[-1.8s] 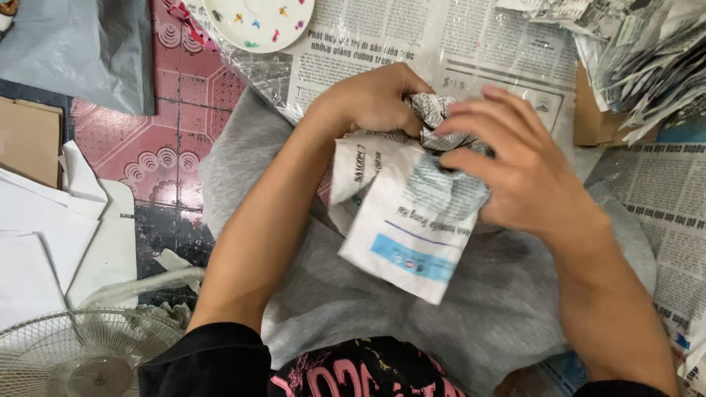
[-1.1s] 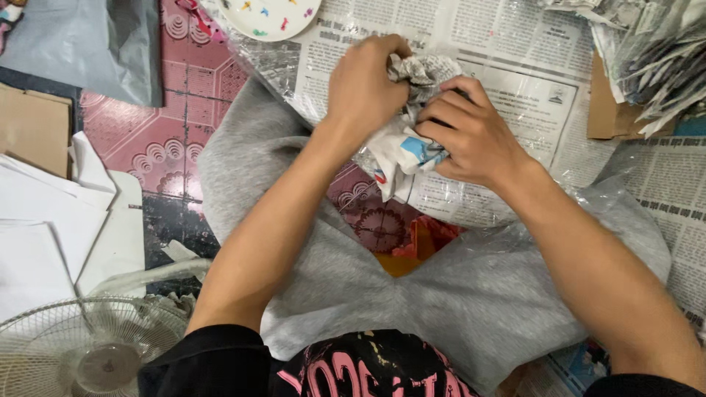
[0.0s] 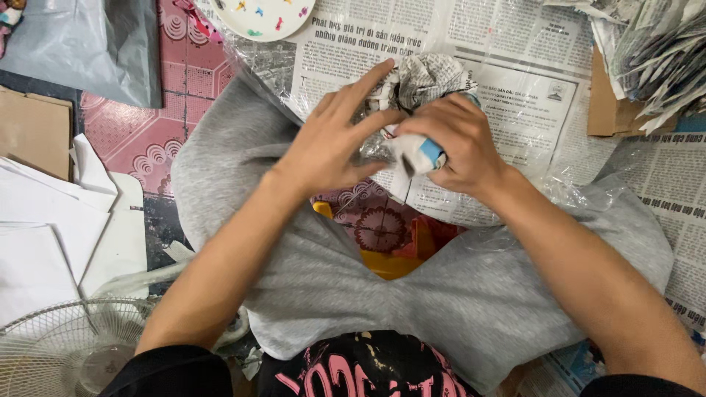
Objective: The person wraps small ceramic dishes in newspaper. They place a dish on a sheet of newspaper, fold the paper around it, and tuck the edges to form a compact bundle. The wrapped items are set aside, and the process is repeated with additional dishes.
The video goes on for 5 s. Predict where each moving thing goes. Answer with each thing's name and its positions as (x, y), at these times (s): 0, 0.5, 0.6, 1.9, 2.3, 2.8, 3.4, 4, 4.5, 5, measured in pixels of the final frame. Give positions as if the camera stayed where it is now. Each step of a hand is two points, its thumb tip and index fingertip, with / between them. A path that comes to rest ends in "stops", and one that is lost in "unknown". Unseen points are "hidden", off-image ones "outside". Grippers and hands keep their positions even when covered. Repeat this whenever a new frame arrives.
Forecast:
newspaper-wrapped dish bundle: (428, 105) (424, 97) (424, 96) (417, 89) (428, 90) (428, 88) (444, 99) (467, 90) (468, 104) (471, 100)
left hand: (379, 161)/(394, 119) (406, 131)/(396, 113) (402, 128)/(398, 101) (435, 134)/(410, 132) (441, 142)/(421, 126) (436, 128)/(417, 124) (453, 65)/(438, 87) (414, 33)/(453, 72) (443, 44)/(454, 95) (421, 34)/(464, 64)
right hand: (400, 155)/(404, 135) (416, 111)/(449, 87) (411, 112)/(453, 95) (448, 145)/(433, 116) (427, 155)/(441, 119) (453, 146)/(451, 136) (404, 159)/(450, 104) (520, 56)/(501, 76) (538, 31)/(482, 58) (540, 17)/(481, 25)

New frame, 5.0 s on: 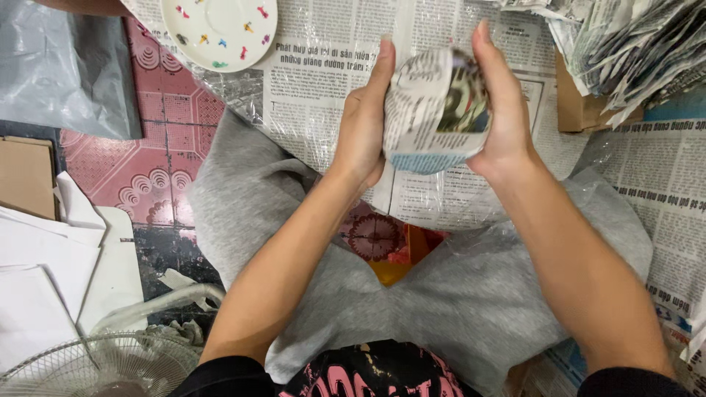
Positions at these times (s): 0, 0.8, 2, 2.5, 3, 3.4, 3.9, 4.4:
newspaper sheet with light blue panel: hidden hidden outside outside outside (477, 25) (444, 76) (456, 55)
left hand: (382, 54)/(427, 77) (363, 68)/(411, 58) outside outside (416, 66)/(412, 37) (437, 87)/outside (402, 84)/(403, 5) (389, 63)/(409, 27)
right hand: (488, 32)/(437, 41) (526, 38)/(442, 49) unknown

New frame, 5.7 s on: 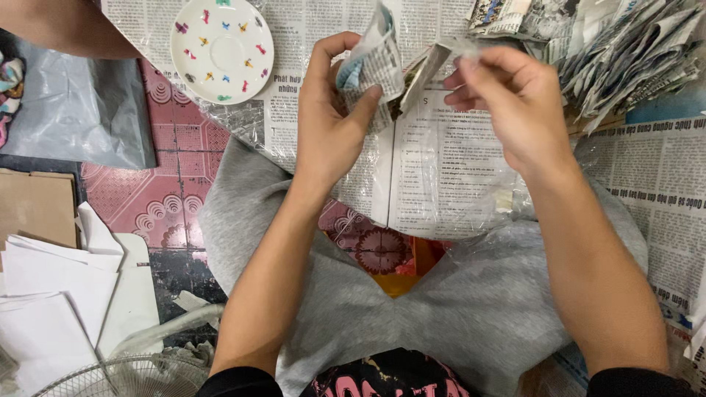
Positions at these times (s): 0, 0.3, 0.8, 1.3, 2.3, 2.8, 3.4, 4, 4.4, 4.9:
newspaper sheet with light blue panel: (392, 72) (398, 77) (394, 110) (405, 109) (397, 108) (406, 127) (400, 128) (384, 150) stops
newspaper sheet with photo and teal box: (501, 18) (501, 18) (501, 18) (501, 18) (501, 18) (501, 18) (501, 18) (494, 46) (430, 83) (416, 97)
left hand: (381, 88)/(363, 40) (395, 93)/(370, 44) (353, 130)/(319, 111) (341, 91)/(343, 74) (378, 166)/(388, 157) (397, 195)/(404, 169) (429, 186)/(418, 114) (407, 179)/(404, 99) (389, 94)/(383, 67) (405, 114)/(387, 72)
right hand: (464, 63)/(454, 61) (480, 50)/(469, 59) (462, 122)/(472, 96) (468, 117)/(469, 94) (494, 93)/(487, 88) (449, 123)/(459, 101) (469, 76)/(483, 32) (491, 64)/(506, 28) (462, 112)/(472, 88) (463, 107)/(461, 92)

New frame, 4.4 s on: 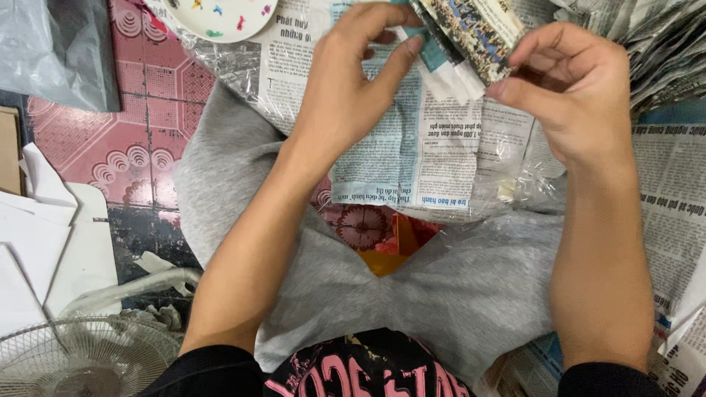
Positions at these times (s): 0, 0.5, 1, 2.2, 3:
newspaper sheet with photo and teal box: (466, 44) (446, 60) (438, 32) (419, 76) (467, 101)
left hand: (413, 54)/(411, 20) (427, 80)/(412, 28) (432, 72)/(433, 63) (365, 2)/(372, 23) (431, 146)/(396, 139)
right hand: (491, 84)/(508, 57) (494, 78)/(494, 61) (480, 63)/(471, 58) (516, 46)/outside (444, 103)/(472, 14)

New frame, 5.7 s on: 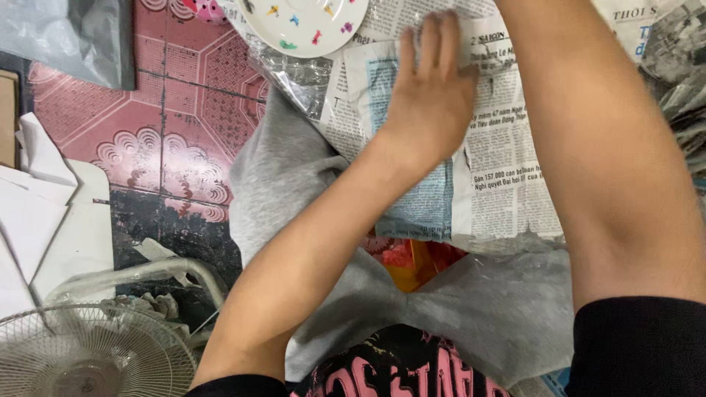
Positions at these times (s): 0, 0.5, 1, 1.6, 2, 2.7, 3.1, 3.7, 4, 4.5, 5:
newspaper sheet with light blue panel: (410, 182) (410, 182) (410, 182) (410, 182) (410, 182) (410, 182) (410, 182) (410, 182) (410, 182) (511, 170) (549, 216)
newspaper sheet with photo and teal box: (513, 138) (513, 138) (531, 134) (518, 151) (518, 160) (498, 172) (487, 174) (473, 169) (478, 174) (546, 174) (567, 151)
small white ceramic cup: hidden (513, 58) (490, 145) (489, 147) (494, 150) (474, 146) (482, 162) (468, 155) (472, 156) hidden hidden
left hand: (450, 98)/(449, 84) (443, 60)/(453, 46) (462, 62)/(467, 53) (481, 108)/(479, 104) (479, 144)/(481, 138) (470, 118)/(503, 92) (475, 135)/(513, 108) (467, 114)/(485, 93) (476, 126)/(491, 91) (518, 105)/(536, 91) (538, 103)/(567, 81)

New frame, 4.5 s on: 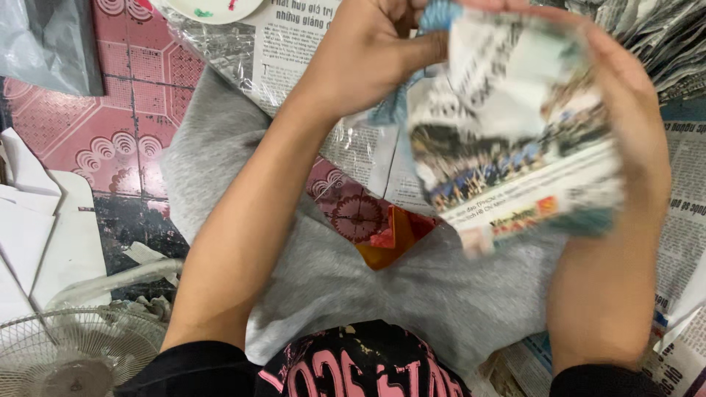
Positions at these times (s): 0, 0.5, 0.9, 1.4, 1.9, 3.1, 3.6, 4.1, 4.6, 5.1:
newspaper sheet with light blue panel: (403, 88) (451, 137) (450, 36) (444, 27) (460, 122) (533, 105) (526, 111) (498, 118) (498, 101) (484, 110)
newspaper sheet with photo and teal box: (513, 127) (535, 99) (503, 92) (480, 76) (499, 52) hidden hidden hidden hidden hidden
left hand: (450, 43)/(463, 23) (474, 40)/(493, 7) (456, 32)/outside (450, 25)/outside (470, 50)/(468, 14) (493, 71)/(472, 55) (487, 109)/(497, 104) (493, 147)/(458, 124) (493, 124)/(452, 130) (520, 175)/(491, 90)
right hand: (613, 17)/(546, 24) (588, 51)/(566, 27) (572, 89)/(530, 29) (469, 94)/(535, 2) (504, 61)/(513, 17) (535, 50)/(522, 28) (533, 79)/(518, 48) (500, 91)/(478, 60) (509, 128)/(496, 41) (481, 127)/(482, 63)

